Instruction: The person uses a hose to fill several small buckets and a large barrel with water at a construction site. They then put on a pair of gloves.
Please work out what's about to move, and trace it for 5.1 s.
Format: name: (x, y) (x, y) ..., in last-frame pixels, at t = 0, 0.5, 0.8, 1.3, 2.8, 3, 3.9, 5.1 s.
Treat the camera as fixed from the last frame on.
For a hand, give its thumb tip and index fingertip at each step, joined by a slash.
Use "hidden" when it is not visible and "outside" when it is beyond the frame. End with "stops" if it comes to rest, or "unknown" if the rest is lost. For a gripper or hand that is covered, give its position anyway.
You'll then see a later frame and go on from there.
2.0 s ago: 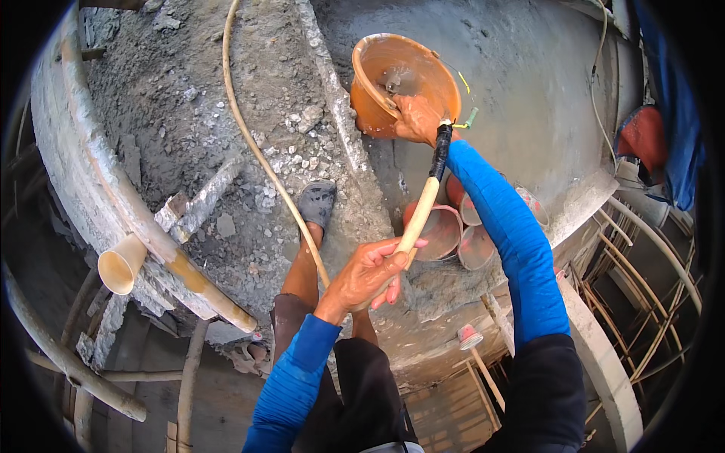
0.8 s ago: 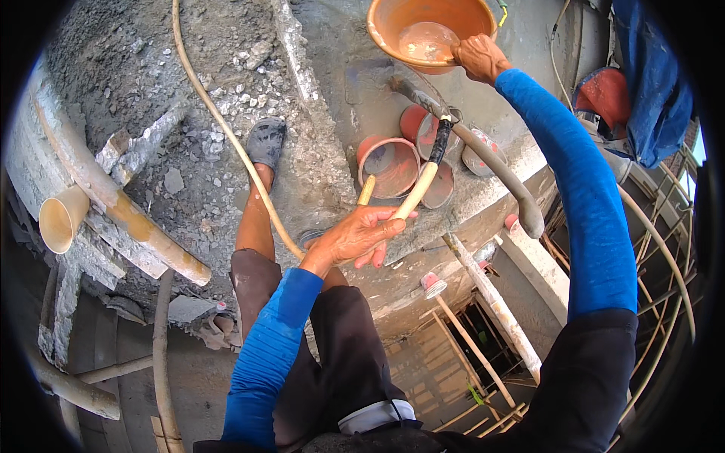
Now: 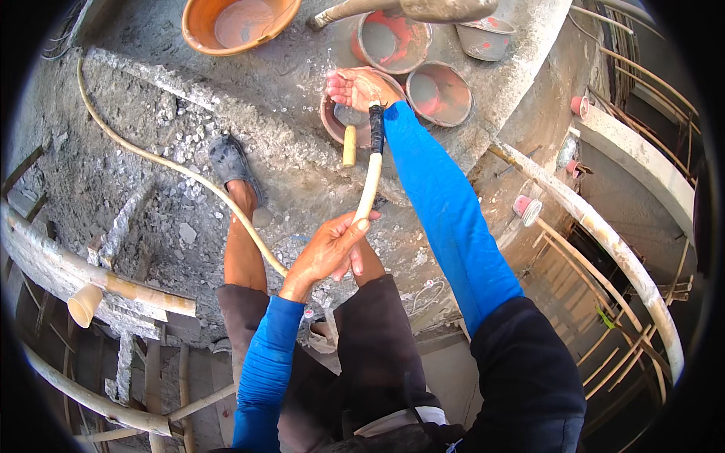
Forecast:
cream hose with black taped tip: (366, 204) (384, 207) (402, 228) (441, 224) (412, 223) (410, 228) (395, 228) (402, 224)
left hand: (366, 218)/(378, 217) (392, 218)/(377, 228) (426, 243)/(407, 249) (459, 239)/(441, 241) (421, 234)/(403, 228) (419, 237)/(401, 232) (409, 236)/(386, 235) (418, 241)/(401, 217)
right hand: (340, 66)/(329, 77) (381, 121)/(374, 128) (410, 159)/(405, 162) (460, 150)/(455, 150) (444, 126)/(447, 125) (443, 126)/(446, 125) (411, 120)/(414, 118) (429, 130)/(430, 131)

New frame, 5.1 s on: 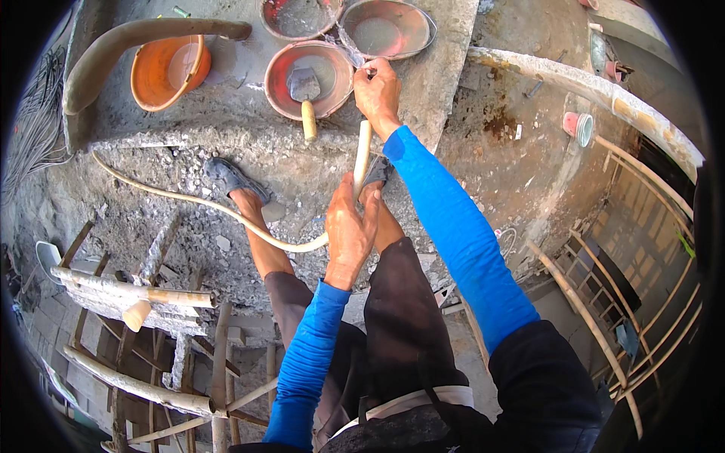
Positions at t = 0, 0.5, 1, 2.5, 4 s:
cream hose with black taped tip: (359, 179) (344, 189) (340, 183) (296, 140) (317, 155)
left hand: (374, 193)/(349, 172) (352, 210)/(325, 184) (341, 197)/(325, 177) (305, 155)/(294, 130) (311, 167)/(302, 147)
right hand: (360, 70)/(364, 71) (351, 55)/(357, 55) (339, 45)/(344, 47) outside/(313, 2) (349, 19)/(350, 20)

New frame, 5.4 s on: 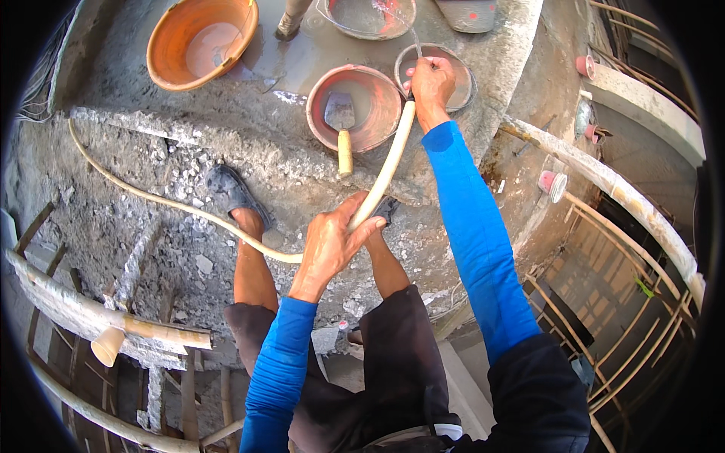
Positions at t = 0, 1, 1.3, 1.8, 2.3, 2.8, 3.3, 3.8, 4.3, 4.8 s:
cream hose with black taped tip: (368, 206) (390, 206) (389, 206) (392, 208) (392, 210) (393, 211) (399, 216) (395, 210) (392, 213) (389, 214)
left hand: (381, 222)/(363, 194) (397, 227)/(386, 198) (402, 225)/(390, 196) (405, 230)/(396, 201) (405, 231)/(396, 201) (408, 233)/(398, 203) (407, 240)/(398, 207) (408, 236)/(397, 201) (406, 237)/(396, 205) (398, 229)/(399, 195)
right hand: (416, 62)/(416, 64) (471, 98)/(471, 99) (478, 93)/(479, 94) (470, 98)/(469, 100) (464, 94)/(463, 96) (465, 101)/(464, 104) (475, 102)/(478, 105) (468, 98)/(471, 101) (448, 107)/(447, 111) (429, 113)/(425, 120)

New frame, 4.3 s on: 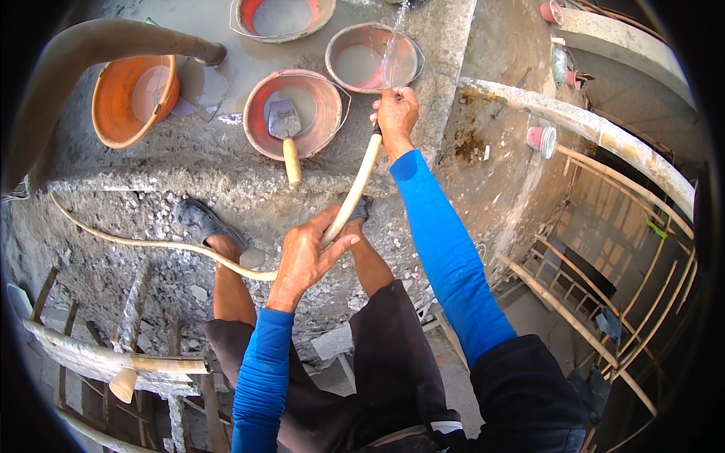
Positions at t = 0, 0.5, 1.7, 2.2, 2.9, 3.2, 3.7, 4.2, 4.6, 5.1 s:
cream hose with black taped tip: (342, 216) (344, 215) (309, 204) (320, 219) (355, 221) (352, 224) (362, 218) (371, 204) (366, 205) (357, 200)
cement-stained red bucket: (372, 58) (372, 58) (437, 72) (376, 60) (375, 75) (375, 62) (372, 71) stops
left hand: (357, 240)/(341, 208) (347, 233)/(341, 197) (317, 223)/(314, 185) (325, 237)/(324, 197) (362, 237)/(356, 202) (360, 239)/(353, 205) (367, 234)/(364, 200) (374, 220)/(374, 189) (368, 218)/(368, 188) (360, 213)/(357, 182)
right hand: (387, 87)/(387, 91) (374, 98)/(372, 105) (396, 107)/(391, 94) (423, 86)/(421, 75) (399, 100)/(398, 96) (394, 90)/(393, 84) (398, 87)/(382, 92) (408, 95)/(406, 95) (412, 105)/(411, 106) (407, 103)/(406, 105)

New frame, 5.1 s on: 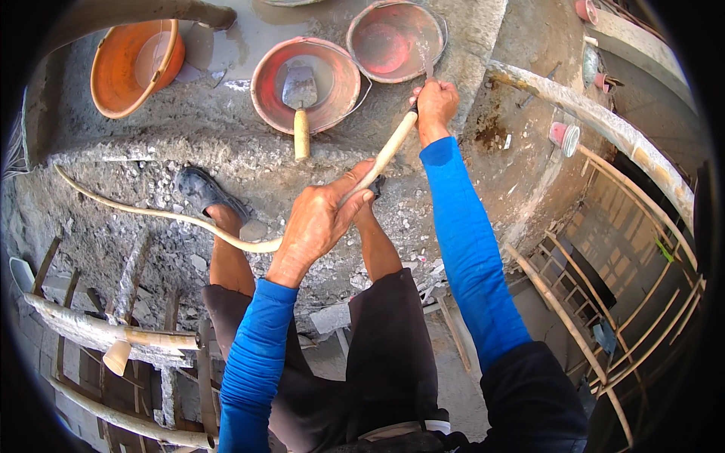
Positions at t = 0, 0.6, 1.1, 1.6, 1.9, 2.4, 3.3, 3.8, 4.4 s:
cream hose with black taped tip: (367, 180) (363, 194) (360, 208) (266, 237) (301, 253) (199, 290) (222, 304) (233, 288) (216, 292)
cement-stained red bucket: (306, 86) (306, 86) (306, 86) (306, 86) (303, 81) (351, 111) (273, 82) (284, 54) (288, 44)
left hand: (367, 197)/(368, 162) (369, 209)/(366, 172) (358, 238)/(353, 200) (278, 248)/(269, 214) (298, 279)/(295, 238) (201, 321)/(195, 275) (222, 331)/(221, 287) (235, 310)/(236, 268) (214, 319)/(215, 277)
right hand: (430, 80)/(429, 82) (373, 64)/(373, 66) (345, 99)/(346, 102) (338, 124)/(335, 109) (331, 124)/(326, 117) (324, 110)/(321, 104) (341, 90)/(335, 86) (327, 93)/(326, 89) (336, 85)/(333, 81)

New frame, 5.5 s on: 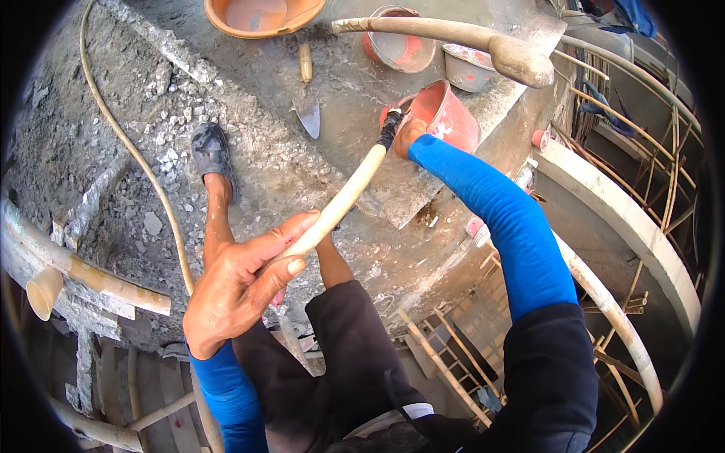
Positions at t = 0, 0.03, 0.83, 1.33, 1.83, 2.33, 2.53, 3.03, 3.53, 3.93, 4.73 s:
cream hose with black taped tip: (321, 228) (321, 228) (364, 222) (371, 199) (403, 246) (395, 276) (360, 287) (376, 369) (398, 392) (434, 373) (430, 334)
cement-stained red bucket: (442, 119) (440, 118) (359, 95) stops
left hand: (303, 261)/(305, 215) (306, 259)/(308, 215) (359, 241)/(357, 211) (374, 215)/(368, 191) (417, 277)/(417, 248) (434, 336)/(429, 304) (406, 374)/(398, 334) outside/(407, 422) outside outside/(475, 432) (468, 435)/(497, 404)
right hand: (398, 140)/(401, 139) (400, 140)/(403, 139) (373, 111)/(368, 111) (398, 121)/(381, 120) (403, 152)/(396, 151) (403, 172)/(399, 175) (400, 169)/(399, 175) (439, 251)/(435, 261) (461, 248)/(450, 253) (485, 248)/(476, 248) (472, 221)/(462, 220)

